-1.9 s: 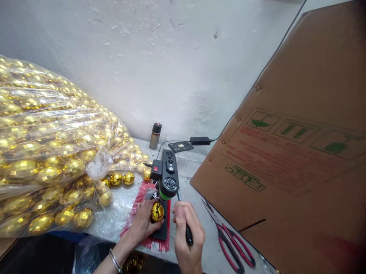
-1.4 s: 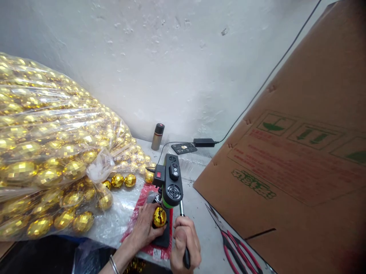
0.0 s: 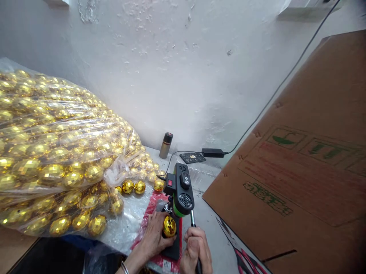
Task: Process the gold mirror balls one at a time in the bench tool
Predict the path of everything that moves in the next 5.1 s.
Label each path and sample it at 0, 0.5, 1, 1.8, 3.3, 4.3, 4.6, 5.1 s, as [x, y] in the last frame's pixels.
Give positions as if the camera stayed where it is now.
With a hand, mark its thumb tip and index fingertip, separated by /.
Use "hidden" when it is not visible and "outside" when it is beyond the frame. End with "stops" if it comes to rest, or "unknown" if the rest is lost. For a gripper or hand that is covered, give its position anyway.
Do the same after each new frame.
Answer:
gold mirror ball: [169, 227] [169, 226] [163, 268] hidden hidden hidden hidden hidden
gold mirror ball: [140, 187] [140, 187] [140, 187] [160, 216] [168, 227] stops
black-handled drill press lever: [197, 263] [184, 257] [205, 255] [212, 246] [205, 259] [198, 265] stops
left hand: [171, 237]/[170, 218] [172, 237]/[170, 217] outside/[159, 227] [161, 212]/[159, 206] [169, 235]/[168, 215] stops
right hand: [193, 236]/[184, 247] [184, 244]/[176, 248] [197, 226]/[188, 237] [202, 217]/[194, 236] [196, 232]/[189, 241] [192, 240]/[183, 247] stops

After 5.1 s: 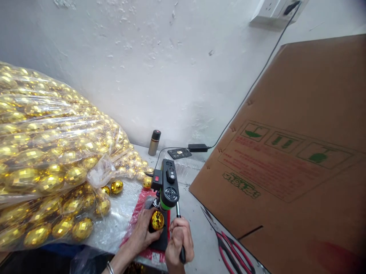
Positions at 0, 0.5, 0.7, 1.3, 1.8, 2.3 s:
gold mirror ball: [117, 186] [117, 186] [117, 186] [120, 184] [146, 212] [155, 217]
black-handled drill press lever: [182, 250] [176, 250] [190, 238] [185, 245] [193, 231] [192, 236]
left hand: [157, 229]/[158, 210] [159, 229]/[159, 210] [156, 238]/[155, 217] [123, 184]/[119, 181] [147, 209]/[145, 204] [156, 224]/[155, 207]
right hand: [178, 229]/[169, 237] [175, 232]/[166, 239] [181, 217]/[174, 228] [179, 223]/[173, 236] [184, 207]/[179, 226] [183, 211]/[177, 227]

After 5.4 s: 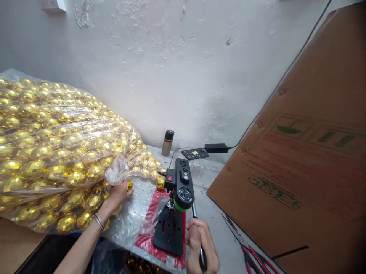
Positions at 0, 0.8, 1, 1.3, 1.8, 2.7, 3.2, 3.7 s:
gold mirror ball: [128, 186] [168, 220] [170, 222] [174, 221] [173, 219] [172, 218] stops
black-handled drill press lever: [202, 255] [208, 248] [208, 249] [208, 250] [200, 259] [199, 255] [201, 254] [202, 253]
left hand: [135, 188]/[132, 184] [167, 224]/[166, 209] [168, 230]/[170, 212] [173, 230]/[173, 212] [173, 234]/[174, 217] [173, 236]/[174, 220] [174, 236]/[174, 219] [173, 234]/[174, 216]
right hand: [194, 227]/[185, 239] [197, 219]/[189, 231] [197, 220]/[188, 230] [197, 221]/[188, 231] [194, 234]/[184, 244] [192, 235]/[183, 247] unknown

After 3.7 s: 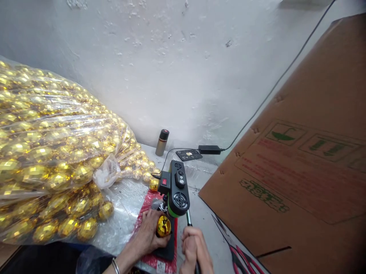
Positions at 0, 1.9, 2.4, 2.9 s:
black-handled drill press lever: [196, 263] [199, 241] stops
clear plastic collection bag: [94, 263] outside outside outside
left hand: [164, 236]/[165, 218] outside unknown
right hand: [190, 235]/[180, 249] outside outside unknown

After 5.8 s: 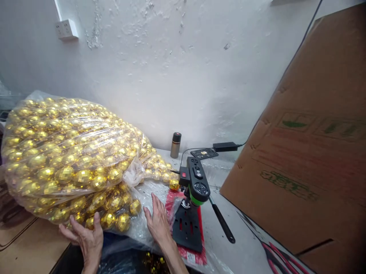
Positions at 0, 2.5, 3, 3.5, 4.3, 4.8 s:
gold mirror ball: hidden [173, 221] [181, 219] [186, 222] [188, 225] [189, 226]
black-handled drill press lever: [224, 224] [224, 224] [224, 224] [224, 224] [223, 253] [222, 250]
large clear bag of gold balls: [77, 161] [103, 158] stops
left hand: [100, 210]/[69, 214] [174, 216]/[168, 209] [183, 224]/[178, 209] [187, 229]/[185, 212] [191, 233]/[188, 215] [192, 233]/[190, 218]

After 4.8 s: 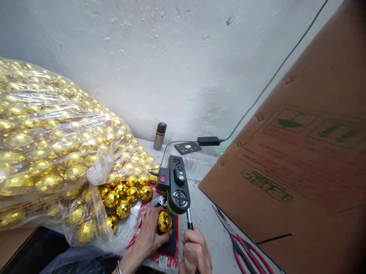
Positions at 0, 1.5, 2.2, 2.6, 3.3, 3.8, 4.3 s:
gold mirror ball: [165, 222] outside hidden hidden hidden hidden hidden
gold mirror ball: [124, 209] [124, 209] [129, 205] [147, 222] [162, 221] [164, 223] [164, 223]
black-handled drill press lever: [195, 266] [202, 260] [199, 261] [202, 262] [201, 263] [200, 266] [195, 270]
left hand: [166, 230]/[166, 213] outside/[149, 255] [138, 200]/[134, 189] [151, 216]/[147, 204] [163, 226]/[162, 208] [166, 230]/[165, 213] [165, 232]/[165, 215]
right hand: [192, 244]/[179, 258] [193, 233]/[186, 252] [191, 234]/[184, 248] [192, 233]/[184, 248] [192, 237]/[184, 249] [192, 240]/[184, 256] [189, 244]/[178, 255]

